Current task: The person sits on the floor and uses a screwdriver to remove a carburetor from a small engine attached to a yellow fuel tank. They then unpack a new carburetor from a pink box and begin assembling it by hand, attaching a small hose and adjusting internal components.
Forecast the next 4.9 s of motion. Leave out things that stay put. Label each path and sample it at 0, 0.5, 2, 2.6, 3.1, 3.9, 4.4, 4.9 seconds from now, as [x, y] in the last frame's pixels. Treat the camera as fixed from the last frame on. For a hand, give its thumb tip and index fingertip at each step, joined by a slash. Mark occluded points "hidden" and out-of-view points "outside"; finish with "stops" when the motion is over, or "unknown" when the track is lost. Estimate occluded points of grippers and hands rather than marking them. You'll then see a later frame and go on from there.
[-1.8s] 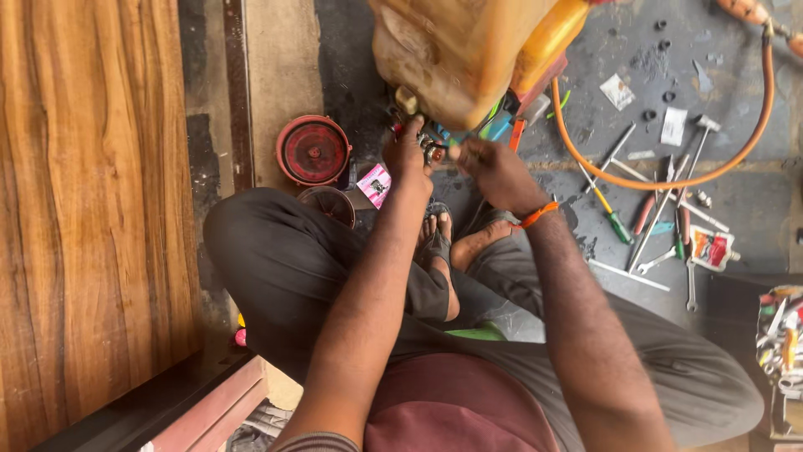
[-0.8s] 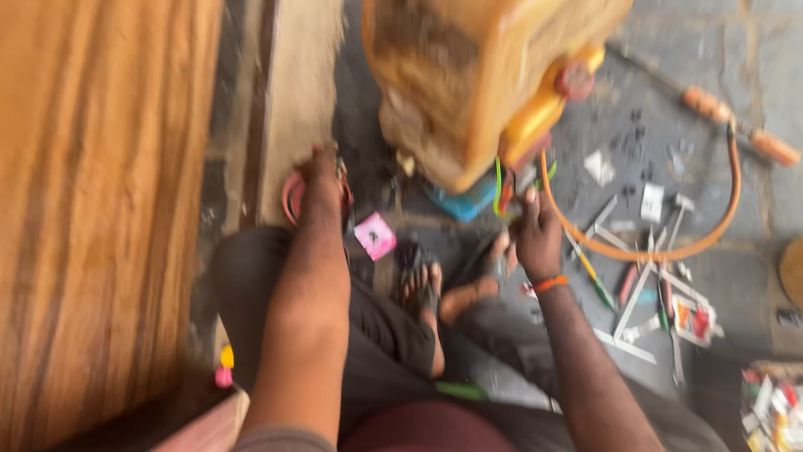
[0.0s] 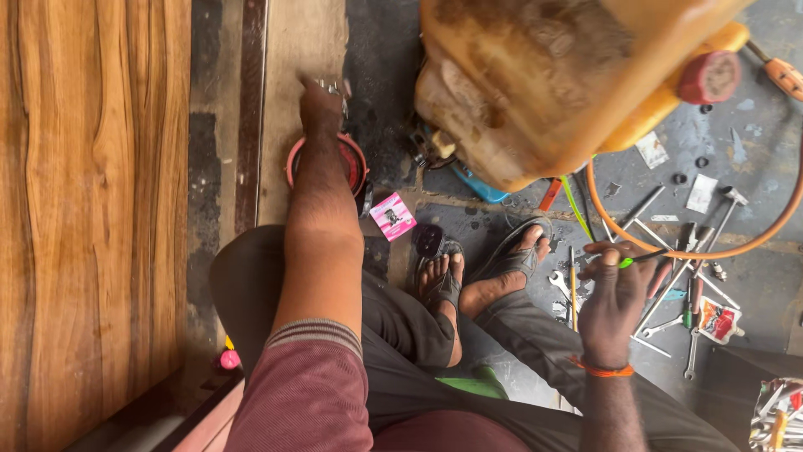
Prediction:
old metal carburetor: [331, 95] [343, 107] stops
pink carburetor box: [393, 216] [393, 216] [393, 216] [393, 216] [393, 216] [393, 216] [393, 216] [437, 233]
green fuel hose: [580, 213] [584, 254] [620, 190] [635, 188] [613, 165] [612, 187] stops
black fuel hose: [596, 213] [603, 237] [645, 177] hidden hidden [636, 208] stops
left hand: [339, 83]/[290, 75] [306, 66]/[264, 43] [637, 234]/[623, 155] [629, 254]/[620, 162] [628, 208]/[605, 210] [390, 343]/[396, 258] [308, 297]/[241, 286] [430, 227]/[410, 217]
right hand: [613, 251]/[590, 250] [630, 263]/[617, 250] [663, 128]/[676, 128] [652, 149]/[690, 120] [639, 134]/[668, 111] outside outside outside

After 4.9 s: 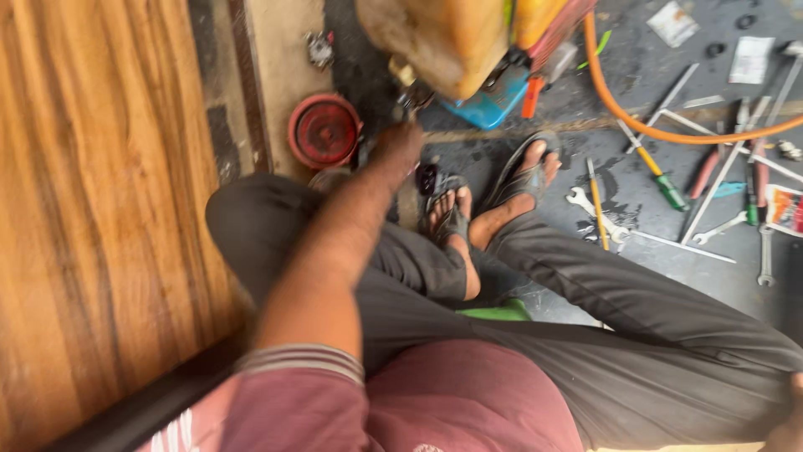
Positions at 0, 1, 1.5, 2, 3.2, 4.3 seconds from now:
pink carburetor box: [430, 153] [544, 140] [541, 157] [543, 152] [538, 159] [551, 155]
left hand: [426, 142]/[407, 138] [548, 165]/[522, 111] [521, 149]/[524, 132] [529, 148]/[532, 129] [526, 155]/[523, 141] [558, 176]/[559, 143]
right hand: [773, 381]/outside [587, 174]/[576, 126] [573, 186]/[571, 137] [561, 177]/[580, 130] [573, 164]/[565, 146] [606, 153]/[555, 149]

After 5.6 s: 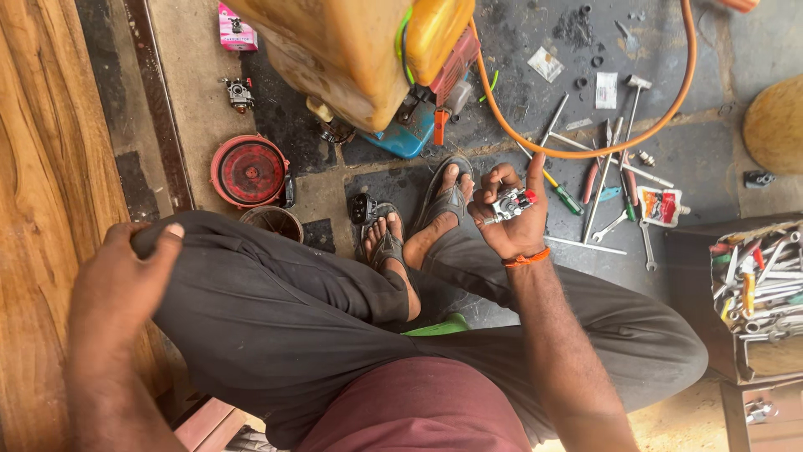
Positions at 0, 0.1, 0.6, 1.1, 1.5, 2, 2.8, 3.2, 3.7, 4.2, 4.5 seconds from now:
new carburetor with red lever: [511, 205] [507, 203] [444, 180] [398, 169] [351, 167] [348, 168] [356, 169] [358, 170] [358, 169] [364, 175] [361, 177]
black fuel hose: [405, 53] hidden hidden hidden hidden [434, 63] [433, 68] [431, 58] [428, 102] [456, 69] [431, 77]
left hand: [185, 224]/[148, 220] [223, 234]/[183, 216] [417, 146]/[455, 156] [387, 132]/[414, 142] [310, 123]/[366, 139] [305, 123]/[366, 141] [320, 126]/[374, 147] [324, 129]/[376, 149] [332, 131]/[375, 150] [361, 144]/[380, 155] [356, 144]/[376, 157]
right hand: [546, 159]/[500, 182] [546, 158]/[498, 176] [487, 204]/[503, 163] [481, 228]/[479, 212] [410, 86]/[425, 67] [426, 80]/[433, 74] [427, 88]/[426, 99] [424, 75]/[427, 76] [430, 134]/[431, 135] [440, 89]/[447, 69] [420, 96]/[440, 67]

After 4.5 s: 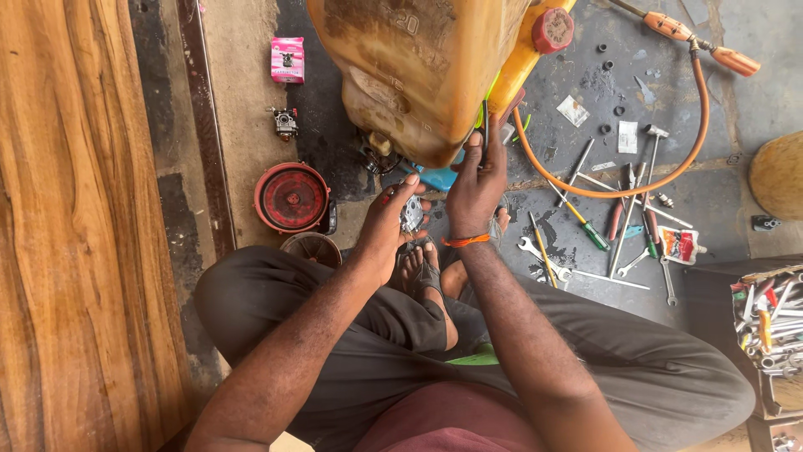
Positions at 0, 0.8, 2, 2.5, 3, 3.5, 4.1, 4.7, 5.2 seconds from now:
new carburetor with red lever: [410, 212] [412, 208] [406, 209] [407, 212] [410, 215] [411, 209] [465, 179] [500, 175] [426, 214]
green fuel hose: [484, 103] [484, 103] [489, 103] [490, 123] [491, 119] [492, 106] [483, 134] [482, 125] [480, 132]
black fuel hose: [486, 121] [489, 105] [496, 113] [480, 146] [491, 142] [502, 107] [490, 95] [507, 79] [506, 145]
left hand: [411, 181]/[423, 193] [412, 177]/[422, 189] [405, 175]/[416, 187] [408, 181]/[419, 193] [413, 182]/[421, 195] [410, 177]/[421, 192] [480, 182]/[468, 163] [514, 169]/[491, 125] [448, 215]/[437, 189]
right hand: [475, 138]/[493, 112] [474, 122]/[479, 116] [485, 122]/[480, 119] [501, 161]/[490, 174] [493, 153]/[490, 154] [498, 123]/[480, 117] [481, 114]/[494, 113] [506, 78]/[515, 72] [506, 176]/[524, 157]

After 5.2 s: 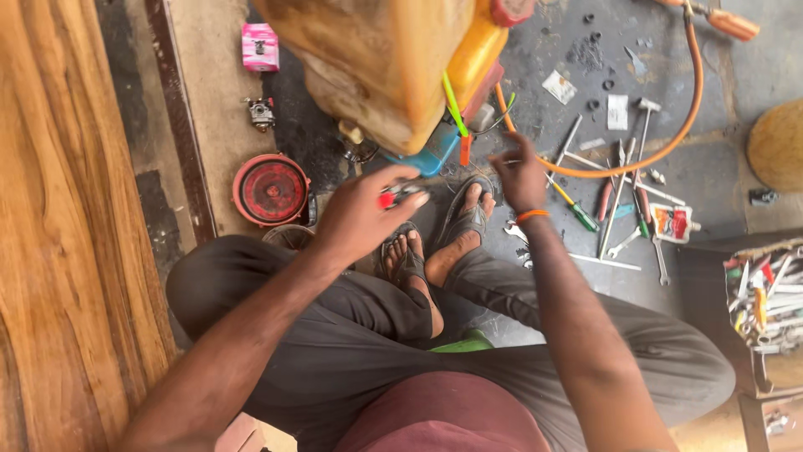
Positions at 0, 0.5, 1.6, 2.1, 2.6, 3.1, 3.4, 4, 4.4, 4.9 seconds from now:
new carburetor with red lever: [399, 196] [370, 173] [414, 197] [401, 202] [391, 182] [358, 197] [343, 185] [514, 204] [511, 214] [513, 216]
black fuel hose: [492, 126] [504, 113] [449, 86] [450, 77] [445, 84] [439, 90] stops
left hand: [421, 196]/[411, 170] [394, 170]/[388, 163] [434, 203]/[424, 178] [427, 203]/[417, 182] [413, 179]/[405, 169] [375, 172]/[378, 173] [355, 170]/[350, 164] [399, 145]/[403, 144] [390, 120]/[402, 121] [385, 115]/[395, 111]
right hand: [491, 156]/[509, 137] [495, 157]/[506, 132] [462, 99]/[456, 77] [463, 85]/[466, 62] [458, 116]/[448, 54] [510, 245]/[525, 207] [518, 263]/[529, 241] [514, 203]/[501, 193] [502, 218]/[499, 206] [499, 220]/[506, 207]

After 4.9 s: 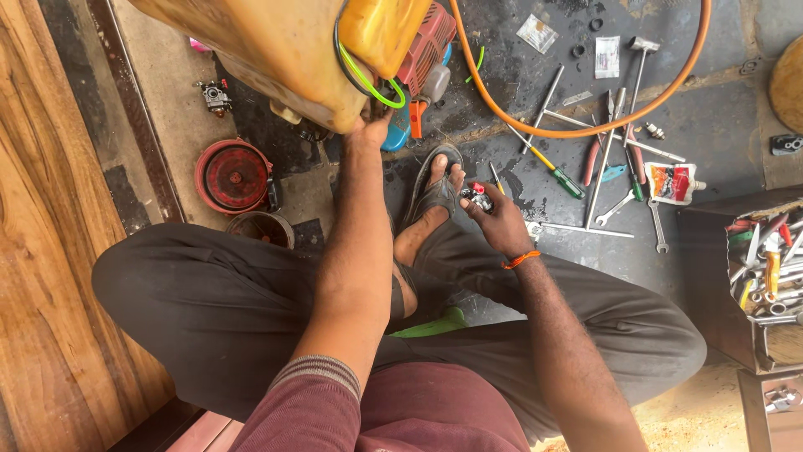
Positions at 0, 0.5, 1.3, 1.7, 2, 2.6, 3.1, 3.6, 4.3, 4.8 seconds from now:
new carburetor with red lever: [478, 197] [476, 195] [429, 189] [414, 181] [410, 175] [404, 172] [404, 172] [406, 176] [402, 170] [400, 167]
left hand: [346, 91]/[358, 85] [371, 121]/[377, 128] [390, 137]/[397, 138] [393, 136]/[399, 139] [393, 136]/[401, 139] [394, 136]/[402, 140] [391, 141]/[396, 148] [399, 158]/[392, 166] [393, 168]/[384, 163] [394, 172]/[391, 153]
right hand: [462, 204]/[472, 187] [462, 199]/[469, 191] [413, 198]/[424, 179] [401, 193]/[416, 174] [395, 188]/[413, 167] [389, 180]/[403, 159] [390, 183]/[406, 163] [404, 175]/[407, 156] [396, 179]/[404, 161] [387, 185]/[401, 154]

